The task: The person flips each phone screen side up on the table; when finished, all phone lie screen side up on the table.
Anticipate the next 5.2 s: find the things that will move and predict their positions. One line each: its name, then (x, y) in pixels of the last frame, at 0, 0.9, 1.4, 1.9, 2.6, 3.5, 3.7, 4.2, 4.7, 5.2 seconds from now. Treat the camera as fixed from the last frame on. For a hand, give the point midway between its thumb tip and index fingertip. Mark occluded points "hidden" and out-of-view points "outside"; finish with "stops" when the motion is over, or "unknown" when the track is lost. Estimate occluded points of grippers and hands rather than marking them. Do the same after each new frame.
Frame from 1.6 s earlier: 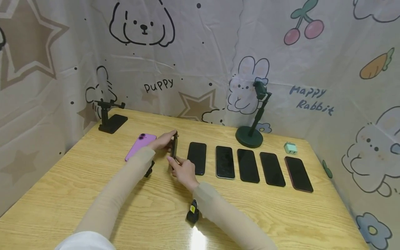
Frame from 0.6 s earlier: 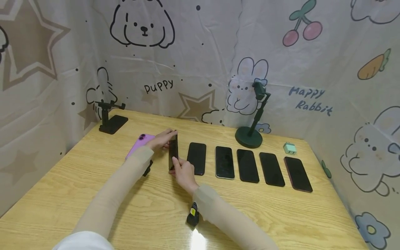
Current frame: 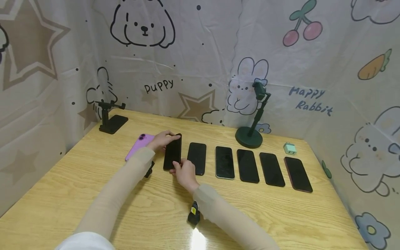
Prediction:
left hand: (178, 136) (172, 137) stops

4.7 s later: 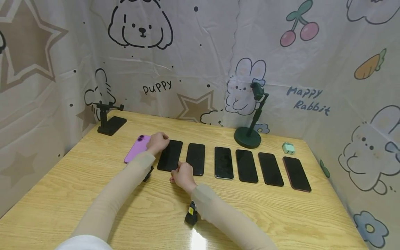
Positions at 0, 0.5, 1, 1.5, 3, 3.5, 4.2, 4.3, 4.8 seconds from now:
left hand: (169, 138) (168, 138) (162, 135) (147, 134) (146, 139) (145, 138) (143, 132) (143, 131) (148, 128)
right hand: (175, 164) (176, 164) (176, 165) (163, 170) (145, 169) (143, 167) (143, 166) (141, 166) (137, 163)

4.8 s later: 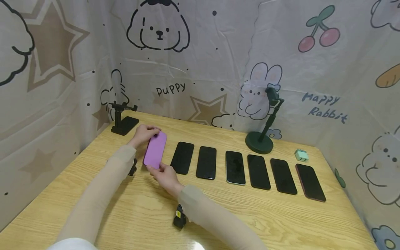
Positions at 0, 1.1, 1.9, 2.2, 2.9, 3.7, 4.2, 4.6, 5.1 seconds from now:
purple smartphone: (155, 149) (161, 148) (163, 150) (163, 150) (160, 151) stops
left hand: (160, 130) (169, 130) (168, 131) (164, 132) (158, 135) stops
right hand: (151, 164) (156, 162) (159, 164) (165, 165) (165, 165) (164, 167) (163, 168) (161, 168) (159, 168)

